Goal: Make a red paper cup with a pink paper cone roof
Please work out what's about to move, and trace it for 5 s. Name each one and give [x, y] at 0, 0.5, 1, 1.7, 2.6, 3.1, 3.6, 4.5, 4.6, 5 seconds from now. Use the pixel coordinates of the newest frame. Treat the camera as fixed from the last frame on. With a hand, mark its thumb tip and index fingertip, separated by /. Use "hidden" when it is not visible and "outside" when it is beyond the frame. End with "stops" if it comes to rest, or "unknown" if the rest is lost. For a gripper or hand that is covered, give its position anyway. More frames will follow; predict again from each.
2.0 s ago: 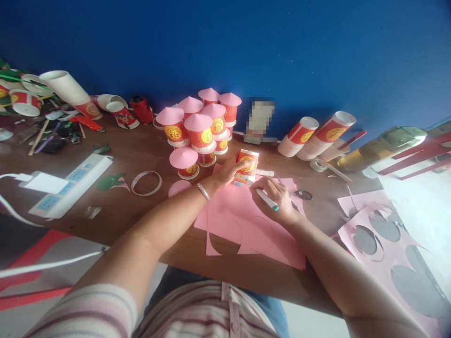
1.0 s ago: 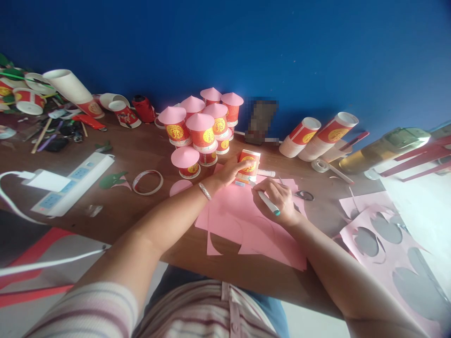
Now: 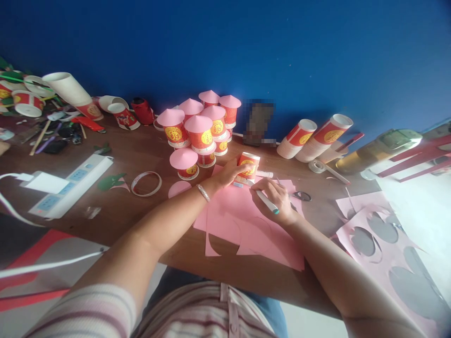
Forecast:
white marker with teal end: [267, 202] [283, 145] [266, 143] [278, 157] [268, 192] [266, 194] [268, 214] [267, 210] [266, 210] [270, 208]
right hand: [256, 188]/[252, 193] [277, 145]/[269, 140] [268, 146]/[260, 143] [271, 155]/[265, 149] [259, 191]/[252, 183] [257, 195]/[250, 186] [255, 205]/[250, 193] [257, 199]/[254, 201] [254, 199]/[252, 201] [258, 196]/[255, 198]

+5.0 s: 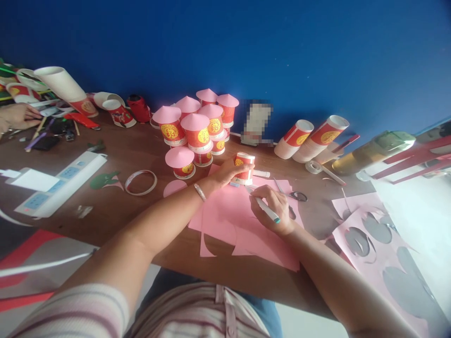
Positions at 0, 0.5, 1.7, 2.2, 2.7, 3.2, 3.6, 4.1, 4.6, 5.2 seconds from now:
left hand: [255, 165]/[249, 166] [258, 168]/[250, 163] [259, 167]/[249, 163] [254, 162]/[247, 163] [254, 165]/[249, 162] [254, 164]/[249, 162] [253, 162]/[248, 161] [249, 163]/[250, 157] unknown

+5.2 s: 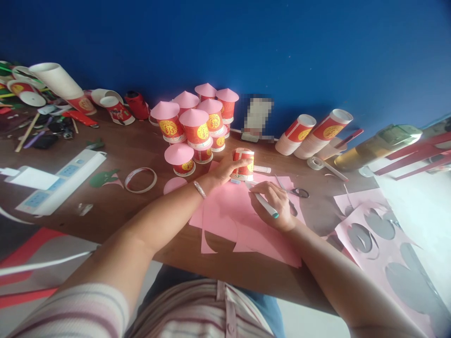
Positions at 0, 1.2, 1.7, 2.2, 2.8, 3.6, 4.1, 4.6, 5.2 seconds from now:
right hand: [254, 193]/[250, 195] [255, 190]/[252, 193] [257, 192]/[252, 196] [257, 189]/[252, 191] [259, 189]/[255, 193] [248, 201]/[243, 203] [256, 193]/[252, 196] stops

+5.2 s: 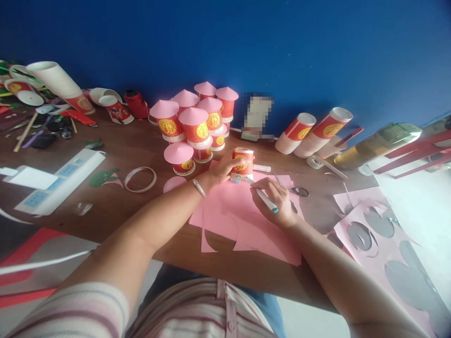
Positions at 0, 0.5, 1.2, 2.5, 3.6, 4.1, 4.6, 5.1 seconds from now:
right hand: [257, 190]/[251, 191] [256, 189]/[251, 191] [257, 186]/[256, 191] [254, 192]/[248, 195] [249, 198]/[245, 200] [254, 193]/[249, 194] [255, 193]/[248, 194] [257, 191]/[253, 194]

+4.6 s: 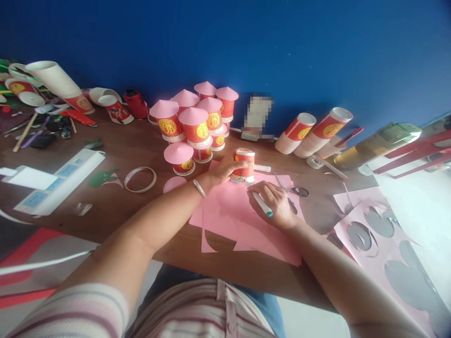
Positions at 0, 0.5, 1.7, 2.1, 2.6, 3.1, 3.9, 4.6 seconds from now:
left hand: [254, 164]/[250, 156] [254, 163]/[250, 156] [250, 156]/[252, 152] [257, 164]/[253, 157] unknown

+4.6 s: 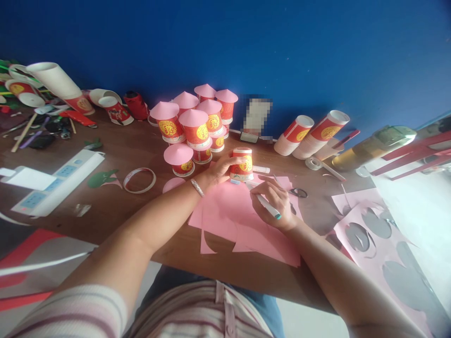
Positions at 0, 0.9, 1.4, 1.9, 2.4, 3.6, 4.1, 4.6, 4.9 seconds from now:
red paper cup with yellow emblem: [242, 164] [243, 164] [243, 164] [244, 161] [246, 173] [255, 177] [253, 178] [249, 182] [250, 182]
white marker with teal end: [268, 206] [267, 193] [263, 182] [263, 180] [269, 194] [275, 201] [271, 204] [294, 220] [267, 214]
right hand: [255, 194]/[251, 199] [258, 191]/[251, 186] [257, 183]/[252, 176] [254, 183]/[253, 173] [260, 195]/[258, 190] [269, 198]/[263, 198] [266, 200]/[260, 201] [279, 203]/[273, 192] [260, 204]/[254, 204]

